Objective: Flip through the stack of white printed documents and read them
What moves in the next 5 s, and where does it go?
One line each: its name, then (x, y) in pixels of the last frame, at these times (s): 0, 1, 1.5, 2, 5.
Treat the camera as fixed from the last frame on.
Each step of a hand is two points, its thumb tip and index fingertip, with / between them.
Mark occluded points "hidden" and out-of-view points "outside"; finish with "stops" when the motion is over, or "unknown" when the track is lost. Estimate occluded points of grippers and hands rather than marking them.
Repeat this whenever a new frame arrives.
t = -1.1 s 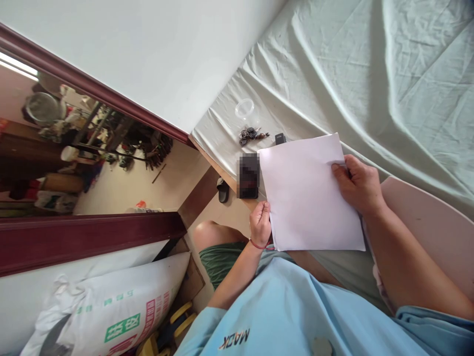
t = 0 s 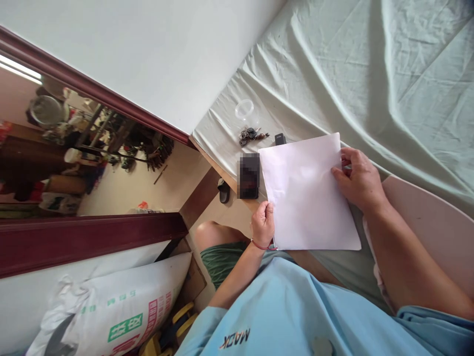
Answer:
stack of white printed documents: (307, 194) (310, 193) (311, 197) (318, 205) (335, 225)
left hand: (271, 204)/(273, 209) (271, 205)/(273, 211) (272, 205)/(273, 213) (267, 178)/(269, 180) (282, 182)/(285, 193)
right hand: (334, 171)/(336, 155) (336, 168)/(332, 167) (336, 166)/(334, 172) (333, 167)/(334, 177) (310, 158)/(301, 140)

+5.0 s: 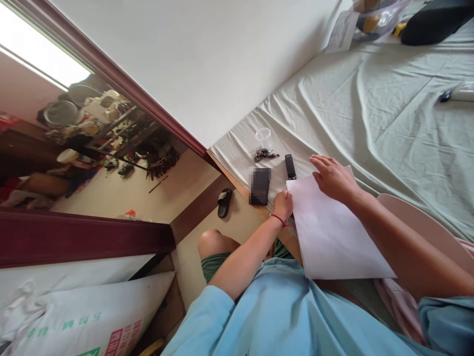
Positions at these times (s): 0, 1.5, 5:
stack of white printed documents: (335, 227) (306, 199) (313, 199)
left hand: (289, 192)/(292, 201) (285, 210)/(284, 216) (286, 195)/(282, 203)
right hand: (315, 172)/(308, 159) (341, 180)/(340, 177) unknown

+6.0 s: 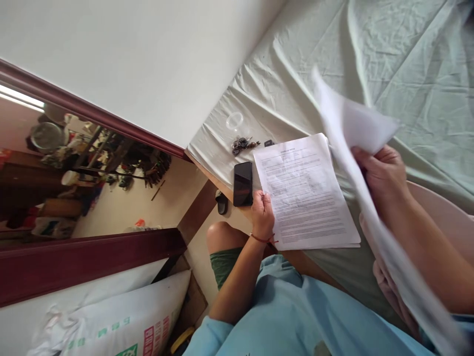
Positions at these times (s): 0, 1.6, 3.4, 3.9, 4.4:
white printed sheets with blank backs: (373, 193) (316, 199) hidden hidden hidden
right hand: (350, 148)/(347, 144) (333, 166)/(332, 166) unknown

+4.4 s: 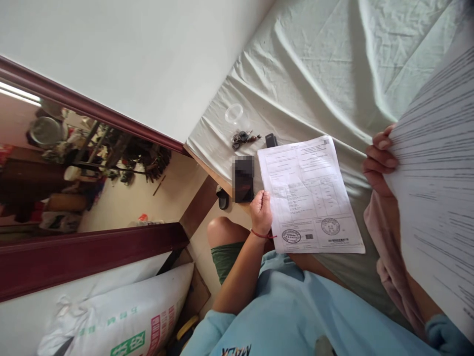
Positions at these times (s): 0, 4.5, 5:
left hand: (268, 191)/(271, 202) (269, 194)/(265, 186) (272, 200)/(284, 190)

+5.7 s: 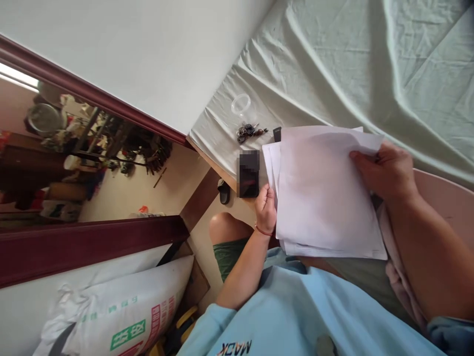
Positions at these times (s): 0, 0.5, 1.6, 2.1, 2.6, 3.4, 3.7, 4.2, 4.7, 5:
stack of white printed documents: (273, 170) (273, 168) (277, 173) (307, 194) (314, 194) (319, 195) (320, 196) (319, 195) (318, 197) (321, 202)
white printed sheets with blank backs: (328, 191) (326, 188) (331, 182) (370, 182) (370, 187) hidden hidden hidden hidden hidden
left hand: (270, 188)/(274, 183) (273, 189)/(278, 195) (274, 188)/(277, 198) (274, 187)/(276, 199) (274, 188)/(277, 199) (273, 187)/(277, 198) (272, 188)/(276, 199) (275, 189)/(277, 200) (277, 189)/(279, 199) (281, 190)/(281, 202)
right hand: (355, 156)/(355, 156) (355, 156)/(363, 163) (372, 146)/(380, 156) (384, 135)/(375, 132) (375, 139)/(377, 151) (351, 156)/(359, 162) (348, 157)/(356, 163) (348, 156)/(355, 161) (340, 159)/(347, 127) (343, 156)/(331, 150)

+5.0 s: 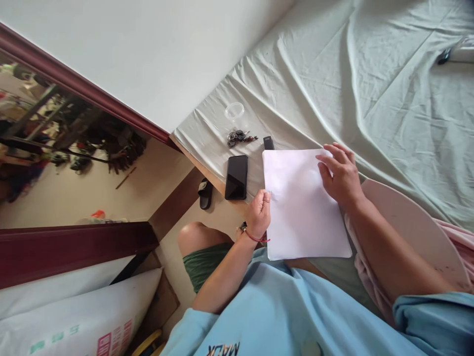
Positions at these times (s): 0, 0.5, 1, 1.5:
stack of white printed documents: (304, 205) (307, 227) (307, 215) (315, 214)
right hand: (321, 166)/(312, 160) (321, 166)/(316, 166) (293, 149)/(289, 153) (286, 161)/(266, 157)

